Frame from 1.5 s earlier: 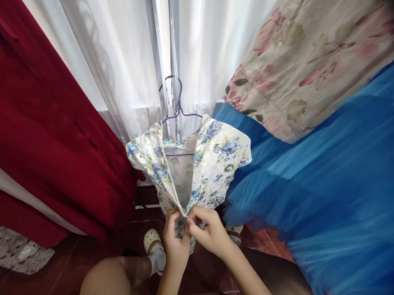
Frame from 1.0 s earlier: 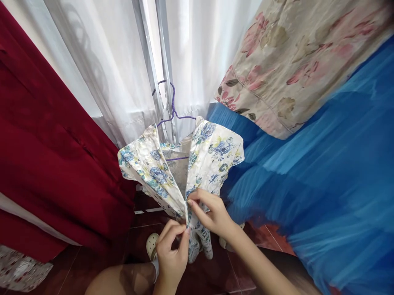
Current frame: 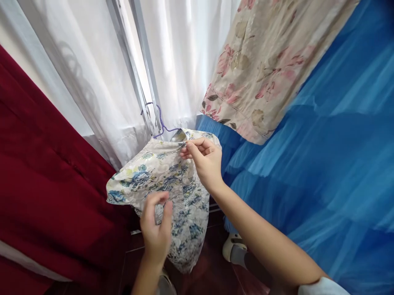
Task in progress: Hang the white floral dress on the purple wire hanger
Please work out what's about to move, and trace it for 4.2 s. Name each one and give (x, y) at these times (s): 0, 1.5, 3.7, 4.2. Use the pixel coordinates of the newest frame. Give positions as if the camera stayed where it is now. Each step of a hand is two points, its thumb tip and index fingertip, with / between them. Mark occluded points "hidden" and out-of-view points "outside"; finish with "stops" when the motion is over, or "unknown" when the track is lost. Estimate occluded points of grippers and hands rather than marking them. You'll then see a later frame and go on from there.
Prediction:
white dress with blue floral print: (174, 188) (195, 185) (211, 245) (177, 206)
left hand: (169, 205)/(169, 198) (144, 187)/(146, 188) (157, 281)/(166, 276) (110, 184)/(119, 181)
right hand: (187, 144)/(188, 147) (206, 185)/(206, 185) (233, 200)/(226, 201) (195, 166)/(190, 150)

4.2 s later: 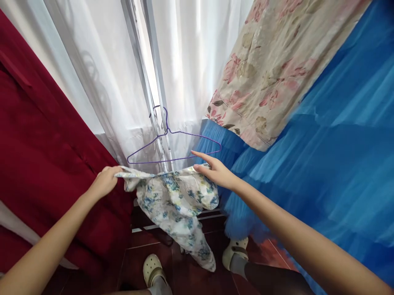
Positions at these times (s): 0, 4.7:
white dress with blue floral print: (177, 205) (156, 208)
right hand: (196, 167)/(192, 152) (173, 217)/(167, 214)

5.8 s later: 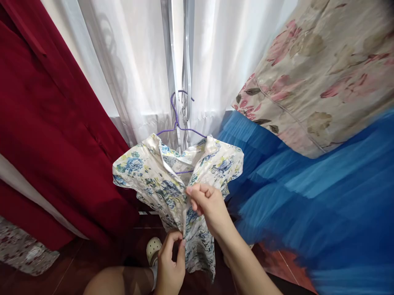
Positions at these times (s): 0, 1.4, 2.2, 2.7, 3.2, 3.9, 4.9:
white dress with blue floral print: (180, 195) (183, 180) (177, 233) (186, 274) (230, 233) (177, 202) (184, 195)
left hand: (182, 242)/(184, 241) (119, 129)/(121, 130) (143, 186)/(144, 186) (207, 207)/(208, 207) (208, 245)/(202, 253) (113, 184)/(113, 186) (135, 148)/(135, 148)
right hand: (186, 188)/(192, 202) (189, 187)/(190, 192) (205, 230)/(209, 238) (198, 247)/(193, 214) (262, 149)/(254, 151) (205, 146)/(204, 151) (242, 155)/(226, 161)

